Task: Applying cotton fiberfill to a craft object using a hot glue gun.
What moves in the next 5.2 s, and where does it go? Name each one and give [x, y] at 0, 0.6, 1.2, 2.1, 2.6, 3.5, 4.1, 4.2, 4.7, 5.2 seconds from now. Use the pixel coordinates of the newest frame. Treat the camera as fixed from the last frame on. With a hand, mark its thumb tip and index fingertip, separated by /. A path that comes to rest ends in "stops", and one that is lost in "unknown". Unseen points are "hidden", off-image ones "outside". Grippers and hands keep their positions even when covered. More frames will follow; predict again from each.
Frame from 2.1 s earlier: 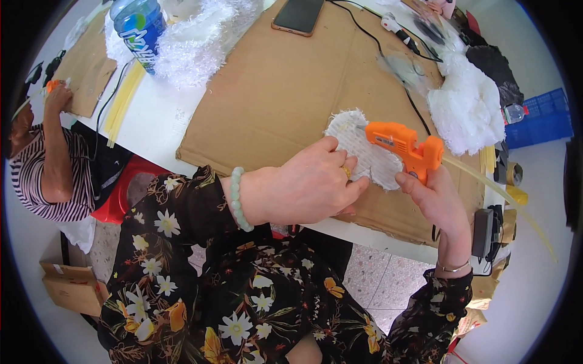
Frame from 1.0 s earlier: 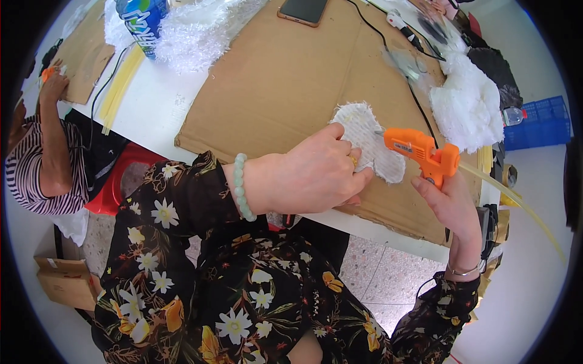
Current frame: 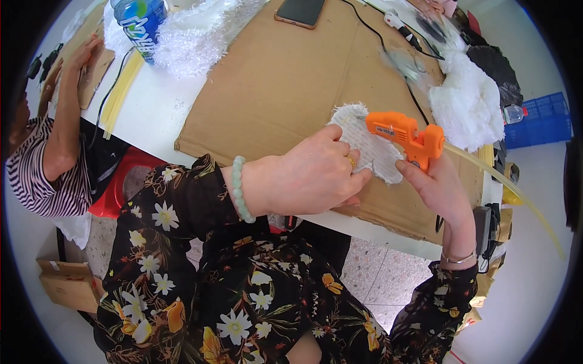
orange hot glue gun: [407, 135] [414, 142] [428, 157] [429, 168] [442, 178] [440, 180] [436, 180] [434, 178] [430, 174] [426, 165]
right hand: [402, 167]/[408, 157] [408, 174]/[414, 162] [422, 189]/[429, 174] [426, 197]/[433, 179] [434, 204]/[441, 193] [431, 203]/[438, 194] [427, 205]/[436, 196] [425, 203]/[433, 194] [424, 198]/[435, 187] [421, 190]/[431, 176]

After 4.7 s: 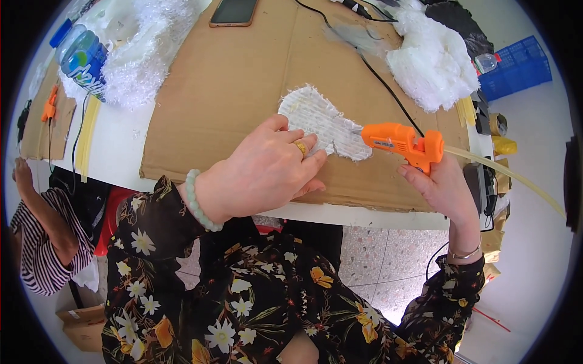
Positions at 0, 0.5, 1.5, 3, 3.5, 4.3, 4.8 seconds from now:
orange hot glue gun: [405, 143] [398, 134] [381, 116] [399, 130] [432, 150] [396, 139] [398, 139]
right hand: [404, 170]/[415, 156] [398, 162]/[406, 145] [384, 147]/[393, 134] [405, 162]/[409, 138] [422, 178]/[421, 161] [392, 163]/[402, 163] [393, 164]/[404, 152]

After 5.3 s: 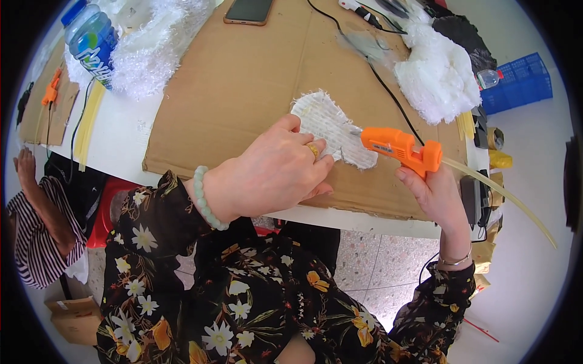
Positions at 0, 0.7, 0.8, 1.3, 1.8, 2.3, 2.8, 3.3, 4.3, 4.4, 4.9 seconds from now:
orange hot glue gun: [404, 147] [407, 151] [408, 151] [417, 159] [419, 160] [412, 165] [421, 140] [397, 139] [391, 136] stops
white fuzzy fabric cutout: [334, 130] [334, 130] [334, 130] [334, 130] [334, 130] [334, 130] [334, 130] [339, 135] [344, 138] stops
left hand: [324, 186]/[311, 169] [327, 184]/[314, 167] [324, 185]/[311, 169] [325, 185]/[313, 167] [317, 188]/[319, 161] [322, 186]/[312, 166] [318, 185]/[321, 160] [301, 146]/[318, 122] [315, 88]/[334, 78] [316, 93]/[335, 83] [292, 88]/[307, 71]
right hand: [400, 173]/[409, 161] [404, 173]/[415, 161] [406, 175]/[417, 163] [415, 180]/[426, 169] [416, 181]/[425, 170] [418, 188]/[426, 175] [418, 149]/[400, 141] [375, 146]/[375, 130] [370, 147]/[368, 132] stops

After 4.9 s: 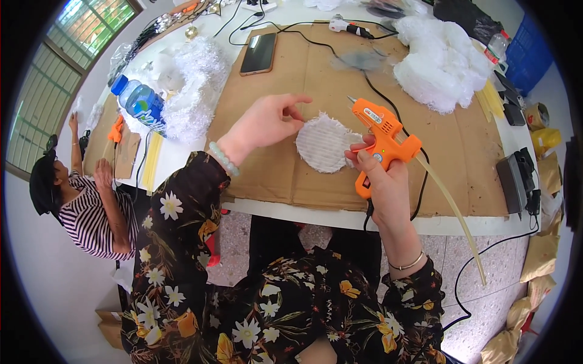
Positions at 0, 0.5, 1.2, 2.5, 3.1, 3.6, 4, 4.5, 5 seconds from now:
orange hot glue gun: [385, 134] [380, 133] [379, 133] [405, 137] [410, 141] [415, 143] stops
white fuzzy fabric cutout: [331, 145] [331, 145] [331, 145] [334, 153] [343, 156] [341, 157] [351, 156] [354, 155] [345, 156]
left hand: [296, 118]/[307, 100] [305, 124]/[321, 106] [312, 110]/[322, 93] [321, 144]/[331, 125] [342, 154]/[353, 132] [352, 138]/[364, 121] [354, 156]/[370, 137] [365, 150]/[380, 130] [361, 134]/[368, 115]
right hand: [363, 151]/[365, 138] [358, 152]/[360, 138] [357, 153]/[360, 138] [386, 146]/[388, 136] [394, 148]/[394, 139] [400, 149]/[398, 139] [408, 149]/[404, 138] stops

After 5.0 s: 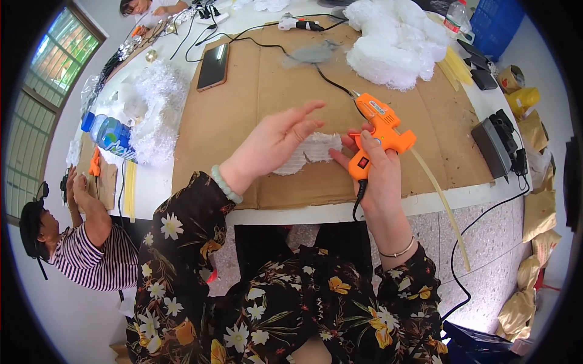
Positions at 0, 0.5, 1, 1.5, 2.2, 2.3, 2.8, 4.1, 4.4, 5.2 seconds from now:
orange hot glue gun: [381, 127] [379, 126] [378, 122] [404, 120] [409, 157] [398, 160] [392, 161] [383, 164] [386, 157] [382, 163]
white fuzzy fabric cutout: [305, 151] [281, 138] [286, 144] [286, 144] [286, 144] [309, 145] [313, 150] [310, 144] stops
left hand: [316, 127]/[323, 106] [331, 162]/[352, 128] [339, 248]/[353, 233] outside [301, 150]/[308, 140] [307, 138]/[313, 133] [326, 136]/[328, 133] [315, 146]/[314, 145] stops
right hand: [367, 133]/[365, 124] [365, 130]/[363, 123] [365, 130]/[362, 121] [393, 125]/[390, 114] [398, 190]/[395, 164] [392, 197]/[390, 170] [385, 199]/[386, 174] [381, 195]/[383, 184] [383, 189]/[387, 180] [379, 195]/[384, 184]

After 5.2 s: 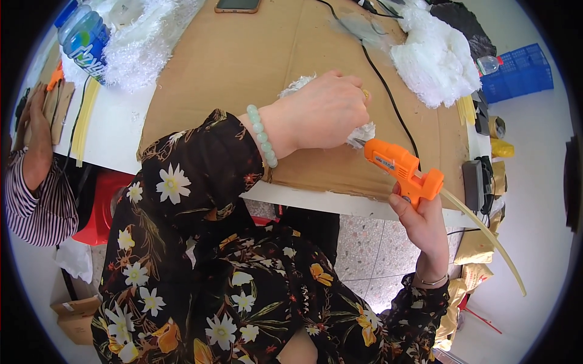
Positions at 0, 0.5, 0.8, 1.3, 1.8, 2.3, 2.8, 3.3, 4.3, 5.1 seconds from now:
orange hot glue gun: [404, 168] [393, 164] [401, 165] [388, 154] [391, 159] [395, 159] [426, 174] [436, 162] [437, 167] [436, 167]
white fuzzy fabric cutout: [337, 123] [336, 123] [334, 126] [331, 128] [332, 130] [331, 129] [336, 126] [332, 124] [324, 126] [337, 116]
left hand: [341, 121]/[343, 122] [341, 119]/[352, 122] [337, 115]/[353, 121] [340, 110]/[352, 120] [341, 108]/[352, 118] [339, 110]/[349, 119] [345, 104]/[360, 107] [357, 104]/[367, 111] [356, 128]/[350, 117] [348, 124]/[361, 110]
right hand: [392, 197]/[398, 188] [385, 196]/[391, 186] [386, 199]/[392, 187] [380, 188]/[385, 174] [383, 192]/[389, 182] [386, 194]/[391, 182] [411, 198]/[412, 184] [427, 177]/[418, 168] [427, 183]/[419, 172] [426, 183]/[418, 171]

